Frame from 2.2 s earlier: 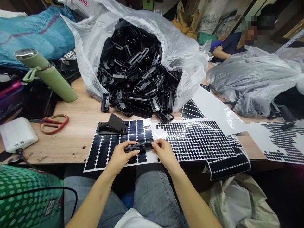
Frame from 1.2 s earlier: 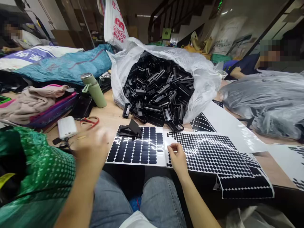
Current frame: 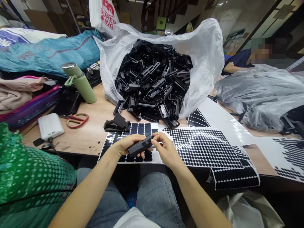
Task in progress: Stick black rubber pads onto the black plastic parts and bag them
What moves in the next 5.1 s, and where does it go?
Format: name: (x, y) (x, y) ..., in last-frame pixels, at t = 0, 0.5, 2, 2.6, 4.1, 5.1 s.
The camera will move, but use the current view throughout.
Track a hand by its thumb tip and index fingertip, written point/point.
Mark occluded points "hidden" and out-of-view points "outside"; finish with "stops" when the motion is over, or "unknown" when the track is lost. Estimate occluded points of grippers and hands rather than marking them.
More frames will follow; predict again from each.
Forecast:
left hand: (146, 137)/(150, 143) (149, 141)/(150, 148) (139, 141)/(140, 146) (140, 145)/(141, 150) (58, 145)/(48, 131) (143, 131)/(143, 123)
right hand: (154, 140)/(153, 144) (149, 145)/(149, 148) (156, 130)/(158, 129) (154, 145)/(156, 148) (154, 152)/(158, 148) (165, 129)/(163, 129)

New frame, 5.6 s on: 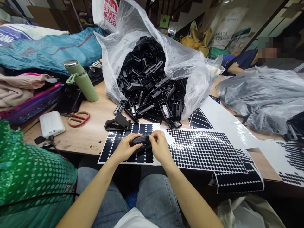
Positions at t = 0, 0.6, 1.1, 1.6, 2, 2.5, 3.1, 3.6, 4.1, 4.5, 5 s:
pair of black plastic parts: (142, 142) (140, 140) (137, 141) (136, 140) (137, 142) stops
left hand: (142, 144)/(143, 135) (136, 141)/(137, 133) (132, 142)/(133, 134) (131, 143)/(132, 134) (131, 145)/(134, 136) (131, 146)/(133, 137) (131, 146)/(133, 138) (132, 141)/(132, 134) (136, 139)/(134, 134) stops
right hand: (151, 136)/(149, 138) (158, 133)/(159, 131) (157, 134)/(160, 132) (159, 133)/(158, 133) (150, 135)/(152, 138) (149, 136)/(151, 139) (149, 136)/(149, 139) (158, 137)/(159, 135) (158, 138)/(158, 137) (157, 139)/(158, 137) (148, 142)/(149, 144)

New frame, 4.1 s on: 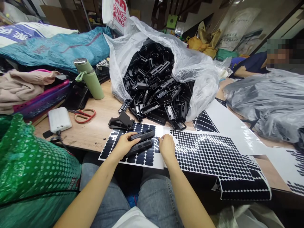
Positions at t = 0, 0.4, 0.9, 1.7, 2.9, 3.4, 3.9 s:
pair of black plastic parts: (141, 141) (140, 142) (141, 143) (142, 143) (141, 141) (141, 141) (35, 135)
left hand: (140, 139)/(138, 133) (140, 139)/(139, 133) (140, 139)/(140, 134) (141, 140)/(141, 134) (141, 140)/(141, 134) (141, 139)/(140, 133) (40, 150)/(20, 131)
right hand: (161, 138)/(162, 138) (161, 139)/(162, 137) (152, 142)/(153, 144) (152, 143)/(152, 147) (143, 144)/(143, 147) (143, 145)/(142, 147) (158, 150)/(163, 147)

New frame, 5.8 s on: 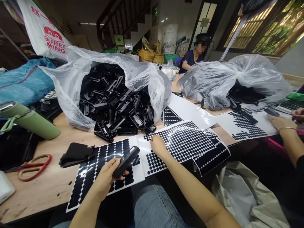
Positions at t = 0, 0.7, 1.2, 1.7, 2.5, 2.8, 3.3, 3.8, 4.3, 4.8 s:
black plastic part: (126, 162) (131, 163) (131, 164) (131, 165) (135, 162) (136, 163) (136, 162) (136, 162) (128, 156) (120, 159)
left hand: (122, 160)/(124, 163) (132, 167)/(130, 158) (132, 168)/(131, 159) (133, 169)/(132, 159) (134, 168)/(133, 159) (134, 168)/(133, 159) (134, 169)/(133, 159) (134, 168)/(133, 159) (121, 161)/(122, 155) (102, 159)/(111, 158)
right hand: (152, 141)/(151, 141) (141, 157)/(140, 159) (139, 159)/(138, 162) (136, 151)/(140, 149) (148, 154)/(150, 156) (146, 155)/(150, 158) (148, 154)/(149, 157) (148, 154)/(148, 157) (145, 140)/(147, 137) (129, 148)/(129, 150)

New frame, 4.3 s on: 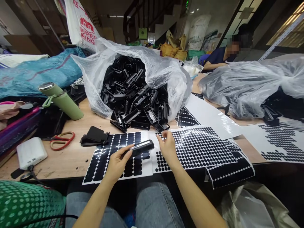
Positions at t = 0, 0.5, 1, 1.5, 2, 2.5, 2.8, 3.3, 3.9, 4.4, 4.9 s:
black plastic part: (140, 148) (132, 149) (134, 152) (130, 156) (131, 158) (128, 150) (128, 149) (127, 159) (131, 162) (132, 163) (133, 157)
left hand: (133, 151)/(134, 145) (117, 145)/(124, 146) (128, 149)/(127, 150) (127, 151)/(129, 151) (128, 153)/(130, 152) (119, 149)/(121, 150) (120, 150)/(121, 151) (125, 152)/(127, 153) (129, 155)/(130, 156) (130, 156)/(131, 157) (125, 154)/(126, 154)
right hand: (158, 136)/(160, 133) (142, 140)/(141, 142) (158, 135)/(157, 134) (138, 150)/(137, 153) (138, 152)/(137, 155) (146, 153)/(148, 150) (147, 152)/(148, 151) (132, 156)/(132, 160) (136, 158)/(136, 162) (137, 159)/(136, 163) (135, 155)/(143, 150)

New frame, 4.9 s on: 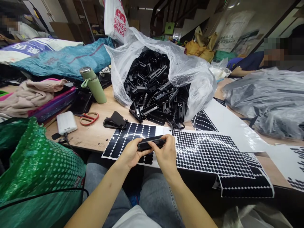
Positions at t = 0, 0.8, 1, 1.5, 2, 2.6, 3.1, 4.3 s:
black plastic part: (151, 143) outside hidden hidden hidden hidden hidden hidden
black plastic part: hidden hidden hidden (136, 119) (136, 129) (147, 142) (150, 143) (151, 137)
left hand: (143, 139)/(145, 139) outside (110, 126)/(105, 122) (134, 121)/(132, 117) (136, 134)/(135, 135) (146, 135)/(147, 141) (149, 137)/(150, 143) (150, 136)/(151, 138)
right hand: (154, 141)/(161, 139) (155, 148)/(159, 147) (159, 148)/(162, 148) (170, 141)/(171, 141) (172, 130)/(171, 130) (157, 137)/(156, 141) (159, 140)/(157, 143) (161, 145)/(159, 144)

